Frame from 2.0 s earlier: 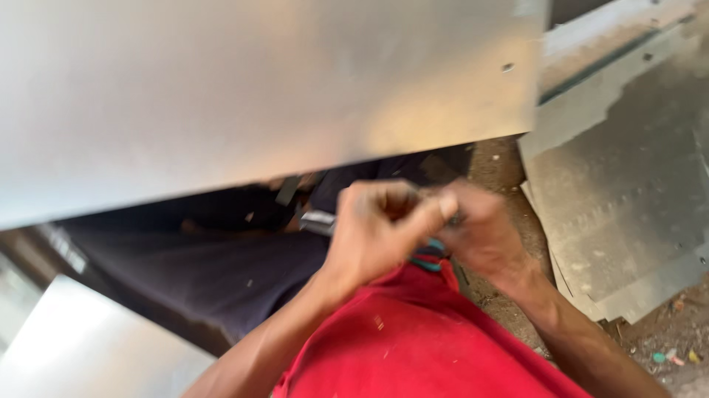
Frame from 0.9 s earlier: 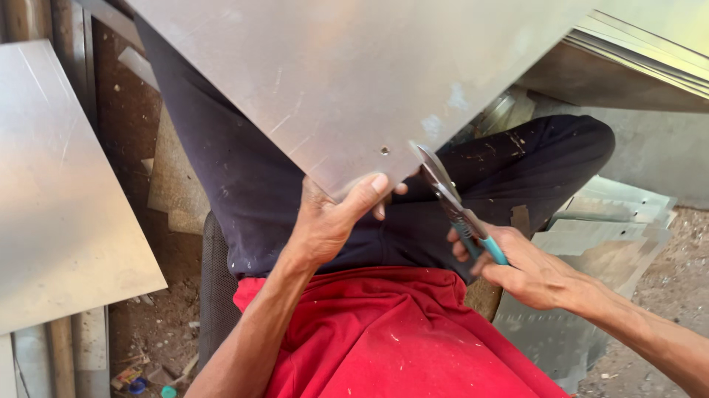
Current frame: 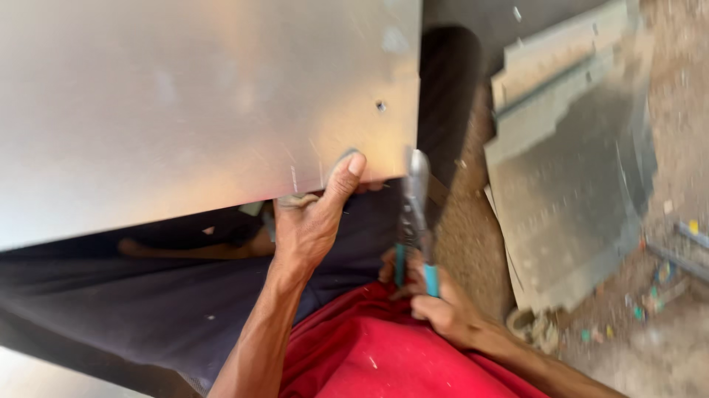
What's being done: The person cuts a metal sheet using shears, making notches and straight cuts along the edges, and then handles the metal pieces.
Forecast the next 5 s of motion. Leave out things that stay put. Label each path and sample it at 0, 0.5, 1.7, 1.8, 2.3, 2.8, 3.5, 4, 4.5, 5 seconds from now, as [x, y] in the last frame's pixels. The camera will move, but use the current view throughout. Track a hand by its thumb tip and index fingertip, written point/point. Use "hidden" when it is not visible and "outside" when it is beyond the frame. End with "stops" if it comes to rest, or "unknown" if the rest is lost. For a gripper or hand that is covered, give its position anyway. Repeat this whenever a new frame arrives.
large metal sheet: [211, 99] [261, 102] [235, 80] [214, 84] [185, 51] [161, 52] outside outside [264, 10] [150, 125]
teal-handled metal shears: [414, 221] [426, 203] [450, 174] [451, 195] [451, 203] [459, 188] [446, 164] [455, 151] [460, 151] [452, 199]
left hand: [358, 166]/[361, 159] [392, 149]/[391, 147] [396, 188]/[379, 171] [426, 143]/[401, 126] [434, 110]/[412, 95] [384, 113]/[371, 101] [395, 87]/[394, 88] [454, 92]/[454, 87] [461, 89]/[464, 86] [255, 202]/[253, 196]
right hand: [420, 306]/[386, 257] [420, 277]/[401, 256] [455, 232]/[449, 227] [456, 252]/[454, 248] [442, 266]/[435, 257] [443, 250]/[434, 243] [424, 241]/[399, 199] [428, 225]/[408, 201] [423, 228]/[408, 217] [504, 246]/[462, 216]

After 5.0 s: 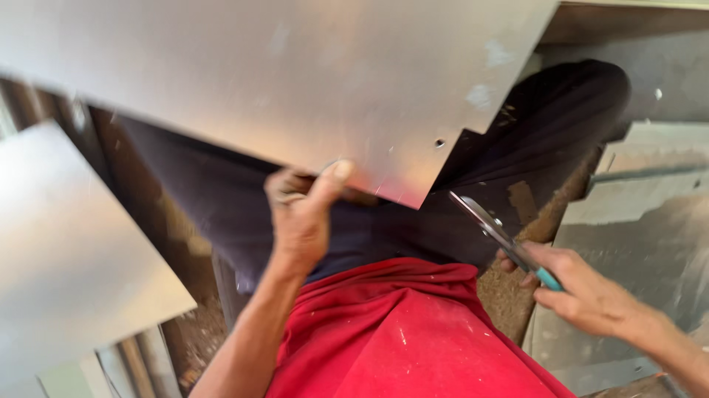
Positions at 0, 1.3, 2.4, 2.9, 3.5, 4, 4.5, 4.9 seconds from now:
large metal sheet: [305, 72] [304, 77] [355, 39] [348, 47] [378, 23] [373, 32] [361, 38] [347, 10]
teal-handled metal shears: [501, 238] [481, 222] [480, 210] [487, 212] [492, 189] [510, 202] [470, 187] [479, 216]
left hand: [357, 172]/[353, 166] [364, 190]/[360, 171] [448, 130]/[451, 123] [452, 135]/[452, 131] [487, 125]/[488, 118] [482, 132]/[481, 127] [486, 130]/[481, 118] [531, 136]/[514, 123]
right hand: [538, 296]/[503, 256] [515, 279]/[489, 246] [459, 281]/[449, 254] [496, 275]/[489, 267] [468, 248]/[464, 239] [534, 265]/[523, 256] [426, 254]/[420, 236] [466, 272]/[463, 265]

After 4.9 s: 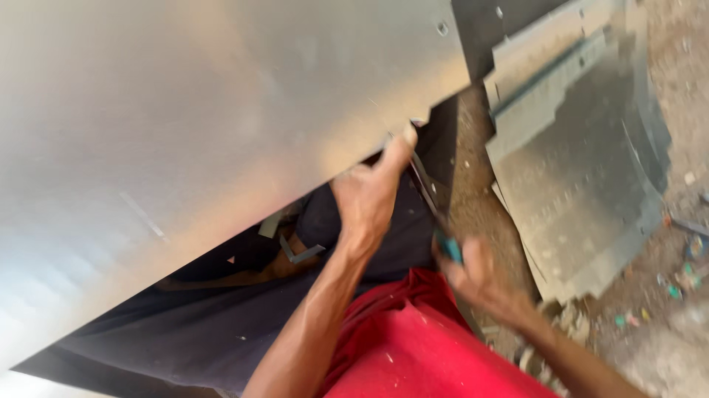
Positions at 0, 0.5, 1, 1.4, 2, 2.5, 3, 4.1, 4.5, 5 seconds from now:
large metal sheet: [199, 122] [202, 113] [194, 113] [199, 126] [178, 129] [217, 161] [220, 155] [197, 164] [200, 179] [135, 230]
teal-handled metal shears: [433, 205] [442, 221] [440, 210] [440, 212] [434, 206] [353, 233] [381, 196] [410, 209] [344, 260] [289, 317]
left hand: [408, 136]/[395, 128] [441, 128]/[433, 127] [411, 124]/[409, 114] [409, 134]/[410, 126] [146, 240]/[179, 239] [295, 190]/[313, 179] [311, 182]/[314, 171] [376, 169]/[364, 156] [219, 249]/[215, 238] [116, 368]/[105, 360]
right hand: [446, 260]/[442, 254] [441, 266]/[439, 264] [444, 262]/[441, 261] [448, 260]/[446, 258] [451, 255]/[444, 243] [451, 256]/[427, 236] [459, 231]/[452, 221] [443, 244]/[435, 240] [436, 272]/[408, 251] [420, 268]/[397, 254]

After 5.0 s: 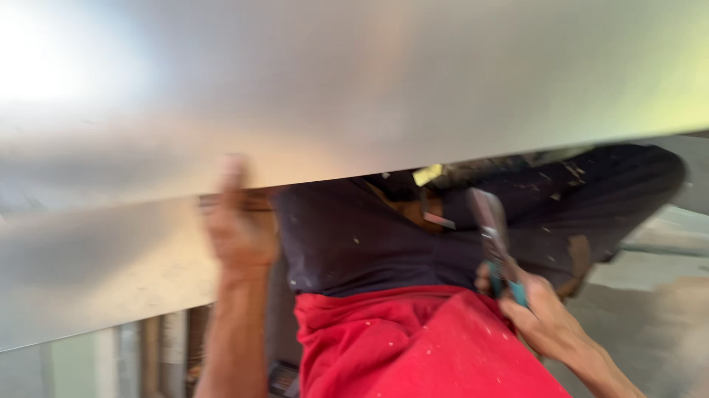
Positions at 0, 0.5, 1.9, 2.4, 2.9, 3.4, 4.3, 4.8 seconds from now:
large metal sheet: [343, 83] [296, 110] [372, 87] [378, 83] [392, 87] [428, 62] [454, 31] [458, 49]
teal-handled metal shears: [496, 249] [400, 206] [591, 195] [550, 287] [615, 299] stops
small brown metal template: [579, 254] [579, 254] [579, 254] [579, 254] [601, 247] [575, 164] [614, 167] [592, 172]
left hand: [234, 174]/[233, 161] [340, 172]/[354, 165] [484, 147]/[485, 150] [541, 197]/[513, 164] [331, 175]/[318, 195] [470, 184]/[463, 198] [492, 186]/[479, 202] [497, 187]/[474, 217]
right hand: [506, 298]/[484, 273] [491, 270]/[460, 241] [558, 244]/[565, 239] [534, 346]/[555, 325] [608, 260]/[629, 244] [611, 173]/[612, 166] [651, 177]/[665, 161] [639, 184]/[635, 175]

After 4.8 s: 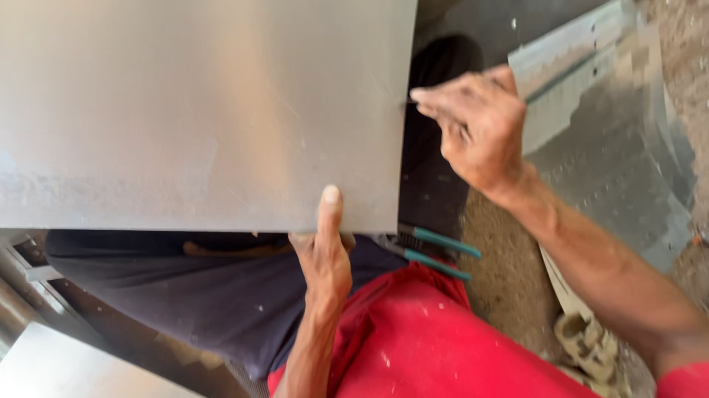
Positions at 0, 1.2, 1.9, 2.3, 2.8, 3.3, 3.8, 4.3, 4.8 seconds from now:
large metal sheet: [205, 116] [259, 85] [312, 91] [299, 102] [238, 150] [228, 159] [243, 138] [238, 125] [205, 132]
teal-handled metal shears: [419, 245] [452, 252] [480, 193] [465, 225] [348, 252] [323, 245] [325, 228] [358, 218] [363, 230]
small brown metal template: [411, 103] [409, 175] stops
small metal offcut strip: hidden hidden hidden hidden hidden hidden [303, 222] [282, 232] hidden
left hand: [332, 183]/[343, 213] [386, 143]/[376, 138] [436, 143]/[432, 139] [425, 147]/[418, 147] [276, 242]/[278, 238] [266, 249]/[272, 249] [319, 233]/[322, 238] [290, 234]/[265, 232] [253, 237]/[266, 242]
right hand: [428, 99]/[416, 97] [471, 277]/[459, 254] [470, 273]/[454, 258] [457, 283]/[450, 279] [432, 273]/[396, 248] [398, 258]/[400, 252] [401, 241]/[399, 233] [428, 237]/[426, 231] [431, 227]/[414, 221]

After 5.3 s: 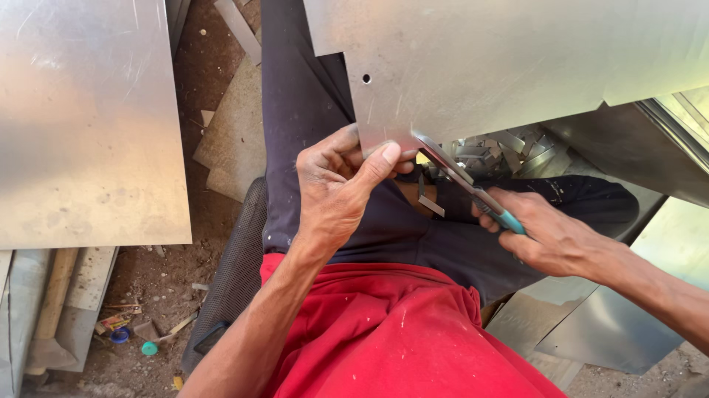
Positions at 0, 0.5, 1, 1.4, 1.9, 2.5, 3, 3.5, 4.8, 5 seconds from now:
large metal sheet: [476, 61] [481, 79] [601, 99] [636, 141] [612, 119] [537, 96] [517, 69] [591, 46] [613, 67] outside
teal-handled metal shears: [468, 185] [490, 202] [553, 297] [572, 310] [552, 287] [514, 246] [466, 285] [488, 303] [525, 302] [525, 302]
narrow metal offcut strip: hidden hidden hidden hidden hidden [570, 201] [547, 206] hidden hidden hidden
left hand: [391, 148]/[398, 132] [405, 107]/[391, 140] [626, 244]/[619, 245] [642, 267]/[631, 265] [614, 261]/[609, 261] [523, 198]/[520, 188] [548, 203]/[541, 193] [543, 144]/[545, 160] [560, 216]/[541, 229] [555, 161]/[537, 176]
right hand: [503, 238]/[479, 214] [538, 258]/[522, 248] [508, 341]/[494, 296] [526, 349]/[516, 317] [497, 316]/[490, 301] [532, 302]/[521, 290] [492, 351]/[491, 359] [458, 319]/[458, 307] [573, 360]/[558, 356] [705, 301]/[694, 294]

